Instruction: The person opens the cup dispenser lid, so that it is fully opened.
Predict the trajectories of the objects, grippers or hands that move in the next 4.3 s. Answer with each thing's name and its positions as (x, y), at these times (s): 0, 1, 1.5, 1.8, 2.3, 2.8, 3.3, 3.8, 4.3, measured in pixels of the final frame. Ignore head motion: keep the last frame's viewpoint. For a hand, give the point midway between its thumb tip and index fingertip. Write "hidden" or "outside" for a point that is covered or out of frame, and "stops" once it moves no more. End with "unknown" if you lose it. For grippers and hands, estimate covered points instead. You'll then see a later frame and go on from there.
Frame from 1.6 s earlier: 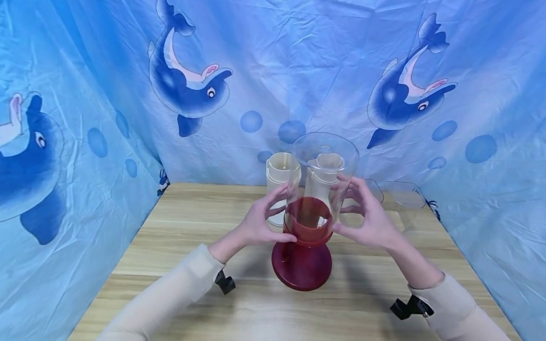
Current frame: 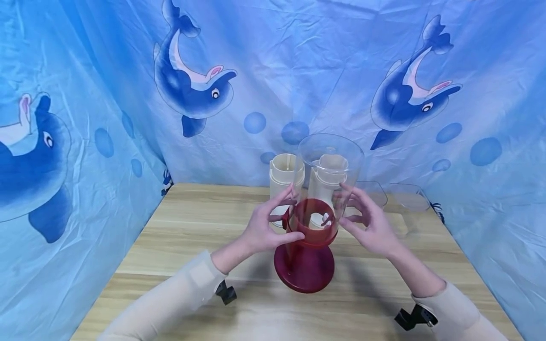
clear plastic dispenser cover: (322, 187) (323, 188) (323, 186) (323, 187) (325, 185) (327, 184) (327, 181) (326, 179) (338, 169)
left hand: (294, 212) (296, 216) (293, 223) stops
right hand: (337, 203) (334, 205) (349, 152) (326, 164) (329, 167) (334, 165) (332, 163) (332, 159) (352, 144)

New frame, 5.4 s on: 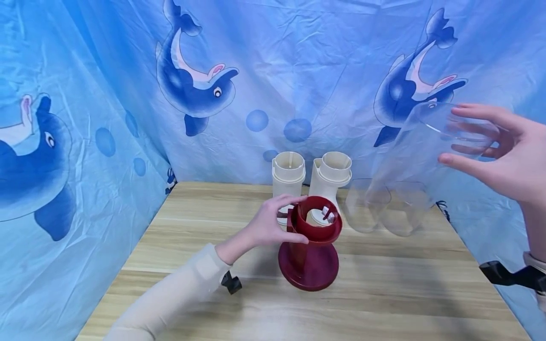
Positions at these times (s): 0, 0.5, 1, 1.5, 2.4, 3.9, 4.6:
clear plastic dispenser cover: (424, 165) (440, 170) (447, 171) (444, 173) (459, 169) (476, 183) (459, 194)
dark red cup dispenser base: (311, 243) (309, 244) (302, 255) (294, 251) (285, 248) (275, 247) (275, 246)
left hand: (305, 219) (309, 217) (308, 225) (299, 220) (288, 218) (276, 217) (277, 214)
right hand: (448, 129) (460, 135) (469, 137) (466, 139) (485, 127) (515, 148) (482, 172)

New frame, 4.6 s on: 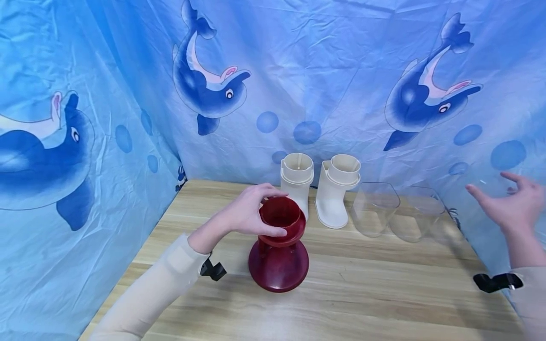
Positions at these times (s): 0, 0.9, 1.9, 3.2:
clear plastic dispenser cover: (471, 202) (459, 206) stops
dark red cup dispenser base: (279, 244) (274, 243) (258, 207) (252, 186)
left hand: (282, 214) (276, 210) (258, 174) (246, 155)
right hand: (496, 180) (481, 189) (477, 189) (474, 188)

